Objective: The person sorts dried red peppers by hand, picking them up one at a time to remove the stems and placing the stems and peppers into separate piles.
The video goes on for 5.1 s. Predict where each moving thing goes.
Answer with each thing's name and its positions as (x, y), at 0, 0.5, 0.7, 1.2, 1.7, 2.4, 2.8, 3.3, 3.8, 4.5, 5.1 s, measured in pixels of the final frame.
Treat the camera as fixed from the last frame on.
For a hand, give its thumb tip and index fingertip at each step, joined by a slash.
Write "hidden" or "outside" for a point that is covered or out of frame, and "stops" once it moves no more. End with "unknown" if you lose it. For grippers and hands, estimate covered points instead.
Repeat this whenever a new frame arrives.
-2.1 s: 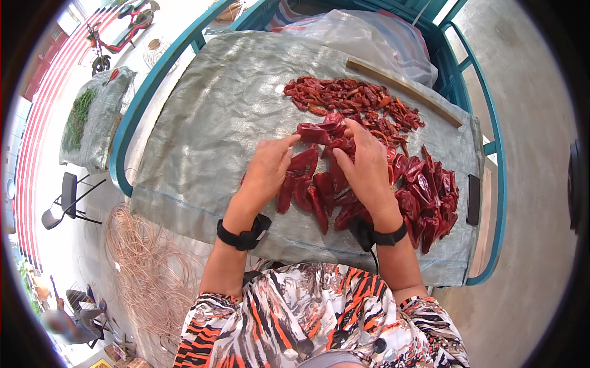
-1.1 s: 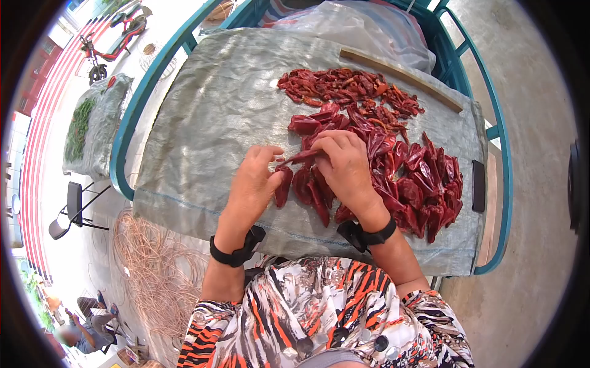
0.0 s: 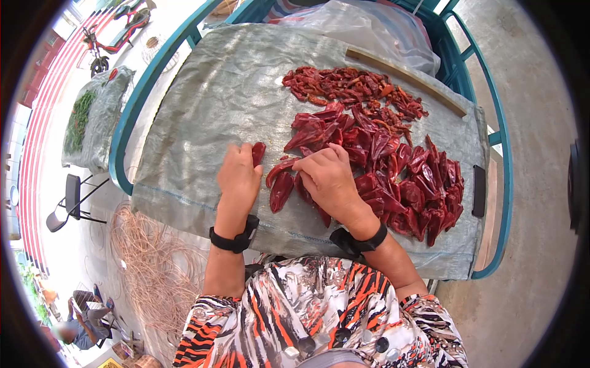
flat dried red pepper: (281, 190) (281, 190) (286, 185) (262, 161) (269, 155) hidden hidden hidden hidden hidden hidden
left hand: (257, 164)/(251, 151) (276, 189)/(267, 176) (288, 193)/(277, 182) (264, 168)/(253, 156) (274, 174)/(268, 158) (285, 160)/(276, 137) (299, 144)/(301, 126) (292, 152)/(291, 138) (294, 128)/(284, 114) (265, 139)/(261, 107) (265, 139)/(256, 122)
right hand: (304, 171)/(298, 165) (320, 168)/(315, 148) (332, 172)/(328, 144) (329, 186)/(328, 157) (329, 197)/(328, 170) (319, 135)/(320, 116) (316, 133)/(310, 119) (318, 127)/(316, 114) (301, 136)/(303, 120) (331, 120)/(325, 116) (314, 139)/(321, 127)

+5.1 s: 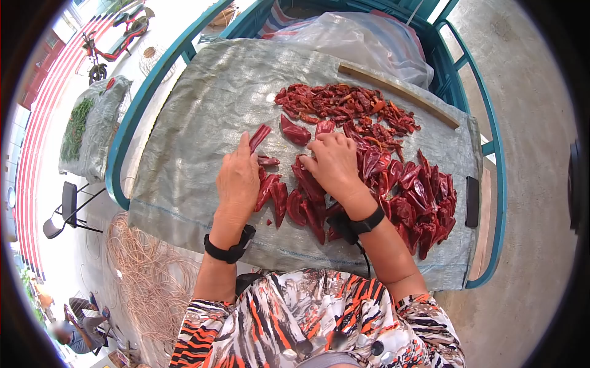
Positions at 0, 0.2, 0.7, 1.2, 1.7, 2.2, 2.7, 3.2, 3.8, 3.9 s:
long pointed red pepper: (313, 222) (313, 222) (313, 222) (313, 222) (313, 222) (313, 222) (308, 216) (275, 182) hidden hidden
left hand: (257, 160)/(248, 143) (263, 170)/(258, 147) (274, 161)/(273, 144) (304, 211)/(310, 184) (259, 167)/(259, 149) (296, 219)/(306, 201) (288, 208)/(294, 196) (263, 167)/(267, 154) (293, 184)/(296, 179) (293, 186)/(295, 181)
right hand: (305, 159)/(312, 146) (300, 163)/(307, 154) (313, 162)/(315, 150) (324, 178)/(330, 166) (315, 183)/(318, 172) (323, 194)/(323, 182) (307, 183)/(310, 168) (323, 186)/(324, 172) (320, 167)/(317, 158) (326, 159)/(323, 150)

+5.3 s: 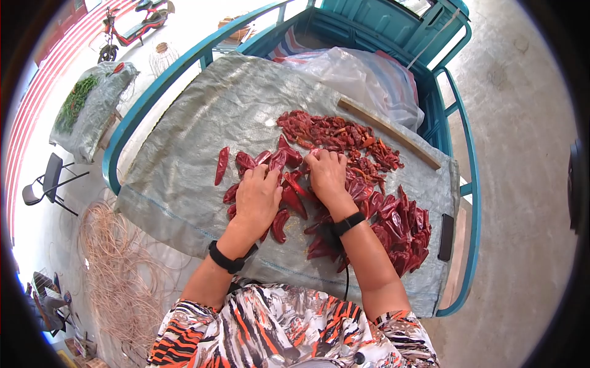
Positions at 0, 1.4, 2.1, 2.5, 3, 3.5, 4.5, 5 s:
dark dried red pepper: hidden hidden hidden hidden (340, 177) (339, 174) (330, 194) (279, 181)
left hand: (279, 188)/(276, 172) (303, 202)/(302, 187) (306, 217)/(306, 209) (315, 222)/(314, 217) (322, 202)/(330, 173) (299, 192)/(303, 171) (323, 203)/(324, 186) (288, 187)/(284, 172)
right hand: (315, 168)/(308, 162) (338, 182)/(341, 180) (354, 188)/(359, 173) (339, 187)/(346, 176) (342, 201)/(345, 189) (342, 193)/(344, 180) (342, 194)/(343, 178) (330, 211)/(328, 202)

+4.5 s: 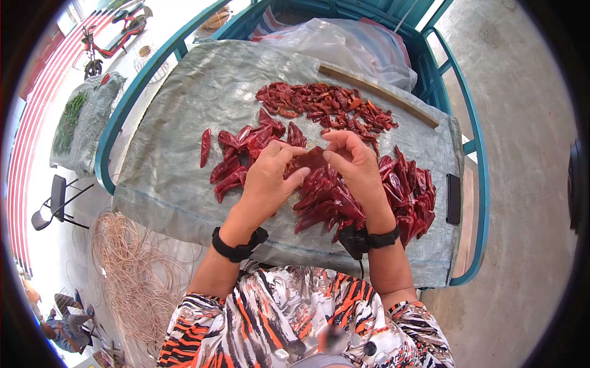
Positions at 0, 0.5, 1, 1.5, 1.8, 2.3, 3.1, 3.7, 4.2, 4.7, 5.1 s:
dark dried red pepper: (311, 158) (256, 152) (259, 156) (259, 156) hidden hidden hidden hidden hidden hidden hidden
large dried red pepper: hidden hidden hidden hidden hidden hidden hidden hidden hidden (351, 159) (337, 163)
left hand: (304, 168)/(302, 150) (265, 156)/(259, 142) (295, 181)/(298, 171) (293, 179)/(291, 167) (262, 168)/(258, 148) (295, 180)/(293, 168) (311, 203)/(312, 177) (294, 188)/(274, 155) (301, 168)/(299, 147) (304, 177)/(309, 156) (322, 167)/(321, 159)
right hand: (323, 156)/(321, 139) (318, 178)/(314, 168) (315, 184)/(313, 180) (325, 173)/(322, 164) (324, 173)/(317, 170) (320, 180)/(321, 167) (332, 192)/(331, 171) (336, 173)/(341, 147) (356, 167)/(354, 148) (349, 161)/(349, 151) (356, 166)/(348, 158)

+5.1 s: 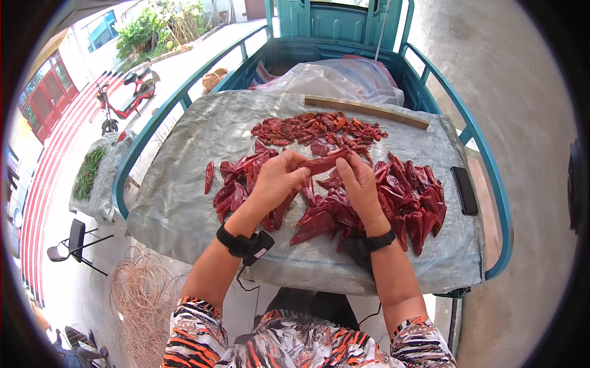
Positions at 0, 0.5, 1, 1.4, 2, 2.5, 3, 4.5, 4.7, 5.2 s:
large dried red pepper: (321, 164) (323, 159) (302, 173) hidden hidden hidden hidden hidden hidden hidden
dried red pepper: hidden hidden hidden (330, 174) (317, 175) hidden hidden hidden hidden hidden
dried red pepper: hidden hidden hidden hidden hidden hidden hidden (338, 207) (333, 200) (299, 178)
left hand: (307, 169)/(307, 165) (316, 164)/(315, 145) (295, 175)/(297, 161) (322, 182)/(328, 166) (311, 174)/(318, 171) (317, 210)/(320, 192) (307, 196)/(306, 182) (328, 211)/(341, 196) (321, 212)/(329, 191) (291, 197)/(297, 180)
right hand: (337, 160)/(330, 157) (339, 167)/(337, 152) (337, 187)/(341, 167) (331, 180)/(328, 161) (328, 180)/(323, 161) (338, 166)/(339, 151) (324, 183)/(325, 171) (342, 163)/(340, 156) (345, 164)/(346, 157) (346, 201)/(343, 186)

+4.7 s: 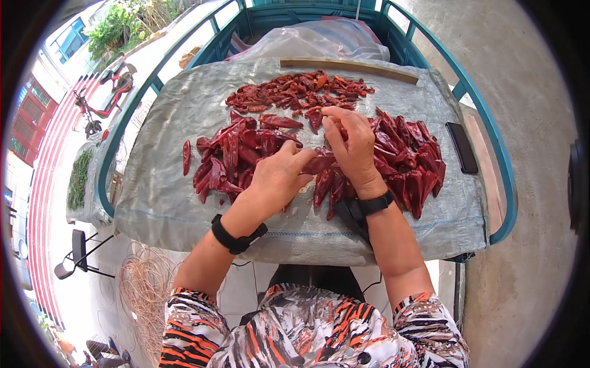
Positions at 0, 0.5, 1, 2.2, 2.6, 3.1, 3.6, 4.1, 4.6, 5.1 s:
dried red pepper: (318, 164) (276, 144) hidden hidden hidden hidden hidden hidden hidden hidden
orange-red dried pepper: hidden hidden hidden hidden (337, 167) (335, 152) (314, 159) (319, 155) stops
glossy dark red pepper: hidden hidden hidden hidden hidden hidden hidden (336, 126) (330, 113) (314, 133)
left hand: (305, 179)/(312, 155) (270, 166)/(274, 146) (296, 151)/(284, 140) (286, 175)/(297, 163) (275, 176)/(279, 161) (319, 150)/(315, 135) (306, 150)/(307, 141) (306, 132)/(307, 129) (306, 130)/(307, 118) (306, 135)/(303, 125)
right hand: (326, 123)/(326, 114) (333, 164)/(328, 147) (320, 164)/(316, 143) (323, 194)/(322, 177) (340, 183)/(346, 161) (340, 163)/(345, 148) (337, 147)/(336, 134) (343, 123)/(345, 110) (349, 122)/(349, 110) (346, 140)/(343, 127)

